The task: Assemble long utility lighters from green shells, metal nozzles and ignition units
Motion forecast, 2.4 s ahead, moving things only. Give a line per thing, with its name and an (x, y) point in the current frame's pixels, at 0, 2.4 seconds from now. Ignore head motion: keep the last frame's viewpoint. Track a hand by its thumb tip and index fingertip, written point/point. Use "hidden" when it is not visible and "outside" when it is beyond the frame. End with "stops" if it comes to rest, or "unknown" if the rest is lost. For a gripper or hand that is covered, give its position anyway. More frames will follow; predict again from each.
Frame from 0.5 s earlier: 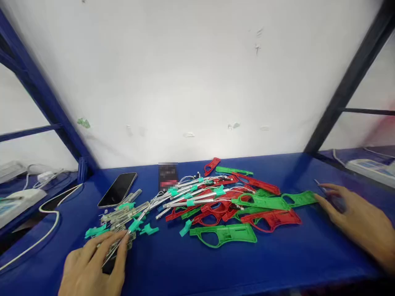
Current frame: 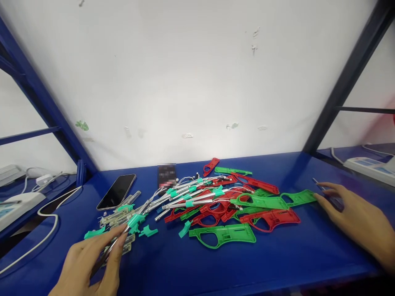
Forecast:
metal nozzle with teal collar: (133, 224) (123, 222)
left hand: (119, 238)/(122, 226) (123, 230)/(129, 221)
right hand: (315, 197)/(318, 187) (316, 199)/(311, 195)

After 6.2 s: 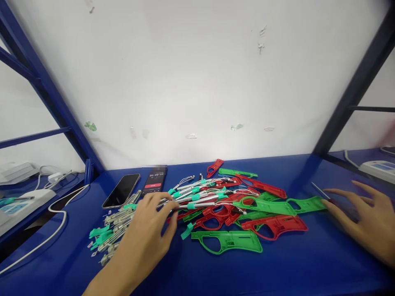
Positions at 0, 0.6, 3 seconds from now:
green lighter shell half: (228, 241) (228, 241) (230, 271)
metal nozzle with teal collar and wired igniter: (191, 206) (193, 201) (184, 278)
left hand: (173, 212)/(178, 208) (198, 208)/(195, 199) (187, 286)/(188, 275)

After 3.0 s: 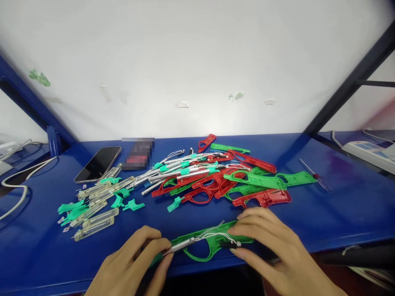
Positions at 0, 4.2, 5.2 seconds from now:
green lighter shell half: (215, 239) (207, 238) (209, 240)
metal nozzle with teal collar and wired igniter: (167, 251) (167, 247) (169, 237)
left hand: (169, 259)/(172, 247) (159, 267)/(175, 243) (164, 254)/(176, 236)
right hand: (234, 250)/(229, 236) (207, 219)/(203, 255) (205, 233)/(196, 238)

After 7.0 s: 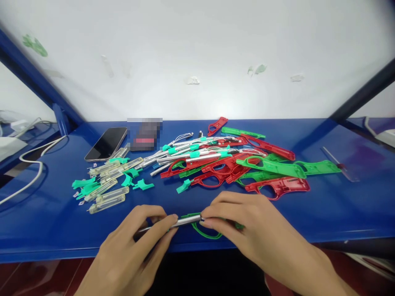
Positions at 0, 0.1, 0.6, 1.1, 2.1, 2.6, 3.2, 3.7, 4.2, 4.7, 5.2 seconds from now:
green lighter shell half: (216, 224) (214, 225) (211, 224) (212, 224) (218, 219) (221, 213) (222, 218) stops
metal nozzle with teal collar and wired igniter: (170, 224) (166, 225) (160, 224) (162, 223) (162, 220) (161, 217) (161, 218) (162, 214) (161, 217) stops
left hand: (169, 233)/(179, 223) (164, 234)/(175, 222) (156, 232)/(168, 220) (145, 232)/(174, 215) (153, 227)/(173, 209) (171, 225)/(187, 206) (171, 220)/(188, 211) (168, 219)/(187, 210) (158, 225)/(192, 209) stops
right hand: (204, 221)/(202, 228) (201, 222)/(198, 230) (201, 227)/(191, 228) (200, 222)/(193, 229) (217, 215)/(208, 211) (223, 204)/(218, 200) (222, 202)/(222, 205) (222, 208)/(222, 212) (225, 212)/(222, 217) (224, 208)/(225, 212) (235, 220)/(227, 221)

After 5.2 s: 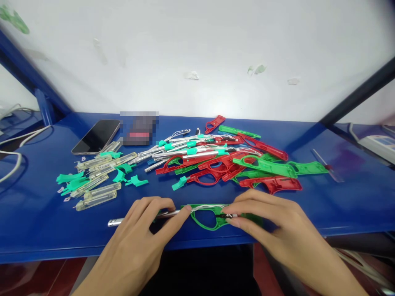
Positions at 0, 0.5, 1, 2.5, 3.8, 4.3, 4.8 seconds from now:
green lighter shell half: (218, 215) (218, 215) (218, 215) (217, 217) (226, 220) stops
metal nozzle with teal collar and wired igniter: (155, 217) (155, 215) (155, 217) (159, 207) (163, 206) stops
left hand: (150, 224)/(188, 209) (153, 223)/(188, 210) (152, 224)/(191, 208) (158, 217)/(188, 211) (198, 243)/(223, 224) (197, 246)/(224, 227) (196, 248)/(223, 228)
right hand: (230, 218)/(223, 218) (230, 221)/(227, 223) (231, 221)/(227, 222) (234, 223)/(228, 223) (250, 230)/(237, 225) (247, 230)/(237, 232) (238, 229)/(225, 218)

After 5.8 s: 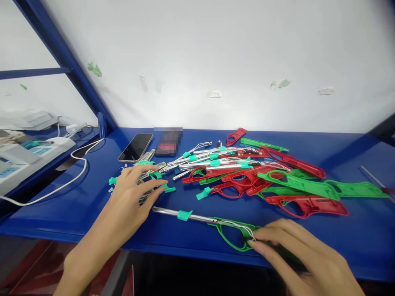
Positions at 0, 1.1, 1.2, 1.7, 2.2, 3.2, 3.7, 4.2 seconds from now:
green lighter shell half: (246, 235) (245, 231) (247, 232) (250, 235) (249, 232) (253, 231) (259, 231) (262, 234)
metal nozzle with teal collar and wired igniter: (188, 216) (192, 206) (193, 207) (192, 208) (193, 208) (195, 204) (199, 204) (199, 204)
teal plastic trigger: hidden (209, 213) (212, 213) (231, 237) (243, 239) (241, 232) (252, 233) (249, 229)
left hand: (163, 188)/(168, 184) (215, 219)/(222, 206) (214, 220)/(223, 202) (216, 234)/(235, 216) (221, 251)/(237, 233) (218, 251)/(232, 230) (228, 248)/(251, 232) (235, 264)/(252, 237)
right hand: (259, 245)/(257, 240) (259, 236)/(258, 240) (260, 235)/(259, 240) (257, 234)/(258, 240) (258, 234)/(258, 237) (263, 234)/(268, 242) (260, 236)/(265, 240) (258, 242)/(267, 244)

